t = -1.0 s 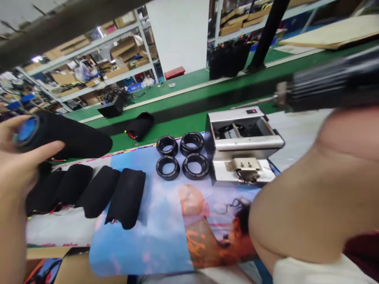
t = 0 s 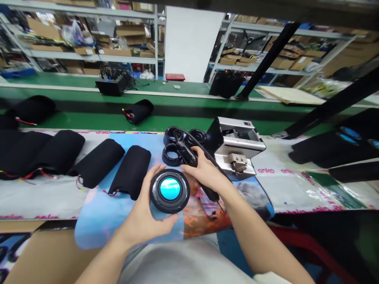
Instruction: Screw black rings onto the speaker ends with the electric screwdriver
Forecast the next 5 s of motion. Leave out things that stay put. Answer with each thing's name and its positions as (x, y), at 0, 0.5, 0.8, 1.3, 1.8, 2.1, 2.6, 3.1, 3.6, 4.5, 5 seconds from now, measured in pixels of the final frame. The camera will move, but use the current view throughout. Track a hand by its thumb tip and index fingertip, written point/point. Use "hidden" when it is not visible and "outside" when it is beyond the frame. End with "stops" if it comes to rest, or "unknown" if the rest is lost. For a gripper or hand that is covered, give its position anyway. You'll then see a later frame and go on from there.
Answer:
black electric screwdriver: (198, 167) (220, 169) (236, 172) (204, 166) (201, 162) (203, 159) (180, 195) (201, 191) (210, 178) (213, 174) (207, 186)
black speaker with blue end: (170, 192) (173, 196) (172, 202) (174, 201) (173, 204) (173, 200) (162, 179) (177, 193) stops
black plastic ring: (189, 156) (193, 165) (196, 165) (191, 167) (189, 167) (190, 167) (184, 177) (177, 191) (182, 192) (184, 191) (179, 193)
left hand: (176, 209)/(160, 165) (177, 218)/(165, 167) (184, 227)/(166, 172) (180, 231)/(180, 168) (180, 226)/(181, 178) (180, 225)/(175, 173) (186, 218)/(184, 179) (202, 224)/(180, 169) (195, 221)/(180, 169) (196, 224)/(180, 169) (198, 223)/(179, 165)
right hand: (182, 163)/(188, 148) (199, 169)/(203, 158) (213, 174)/(222, 158) (197, 174)/(194, 154) (191, 170)/(192, 156) (193, 166)/(197, 152) (191, 211)/(159, 184) (183, 216)/(191, 177) (198, 208)/(196, 169) (191, 206)/(194, 166) (188, 208)/(189, 178)

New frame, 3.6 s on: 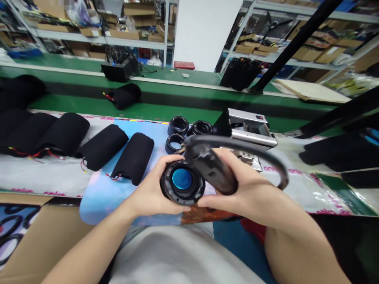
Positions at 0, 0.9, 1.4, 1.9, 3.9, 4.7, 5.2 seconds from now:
black electric screwdriver: (213, 170) (217, 165) (209, 177) outside outside outside outside
black speaker with blue end: (182, 182) (183, 181) (180, 182) (177, 184) (221, 183) stops
black plastic ring: (182, 181) (183, 180) (180, 182) (177, 184) (221, 182) stops
left hand: (194, 210)/(183, 159) (195, 213)/(182, 159) (197, 211)/(182, 155) (191, 200)/(182, 160) (235, 207)/(222, 162) (236, 208)/(219, 163) (243, 207)/(228, 172)
right hand: (198, 197)/(199, 159) (192, 195)/(198, 157) (188, 197)/(191, 168) outside unknown

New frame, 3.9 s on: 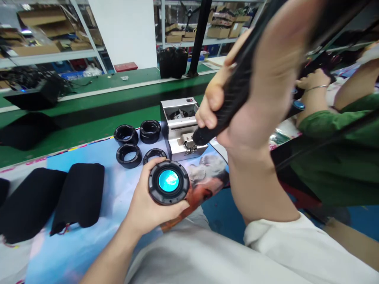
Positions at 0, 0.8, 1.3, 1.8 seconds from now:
black electric screwdriver: (240, 79) (211, 65) (195, 74) (182, 82)
left hand: (187, 199)/(165, 161) (187, 200)/(163, 163) (189, 198)/(172, 169) (188, 200)/(165, 161)

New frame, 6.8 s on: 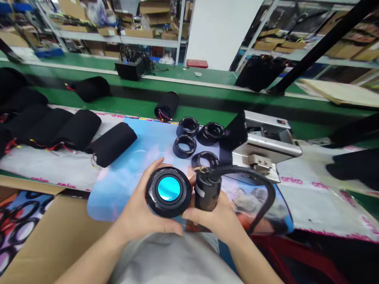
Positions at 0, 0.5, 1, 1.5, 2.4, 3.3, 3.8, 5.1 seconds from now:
black electric screwdriver: (207, 193) (209, 207) (216, 179) (197, 159) (235, 170) (189, 196) (214, 177) (352, 171)
black speaker with blue end: (169, 192) (175, 195) (172, 196) (171, 201) (174, 193) (168, 189) (175, 186) (174, 189)
black plastic ring: (205, 161) (205, 161) (205, 161) (205, 161) (205, 161) (185, 177) (172, 187) (175, 189)
left hand: (186, 238)/(163, 161) (181, 229)/(184, 168) (178, 233)/(183, 169) (171, 227)/(182, 169) (186, 219)/(156, 148) (189, 219)/(179, 161) (190, 237)/(179, 159) (186, 217)/(174, 166)
right hand: (178, 213)/(185, 183) (175, 220)/(184, 195) (191, 180)/(195, 172) (177, 175)/(186, 165) (217, 174)/(225, 166) (189, 207)/(170, 169) (181, 207)/(187, 176) (378, 160)/(336, 134)

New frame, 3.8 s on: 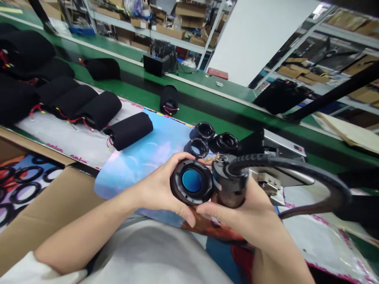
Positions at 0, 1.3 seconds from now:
black electric screwdriver: (230, 183) outside
left hand: (200, 232)/(199, 158) (196, 214)/(193, 163)
right hand: (194, 203)/(200, 176) outside/(370, 169)

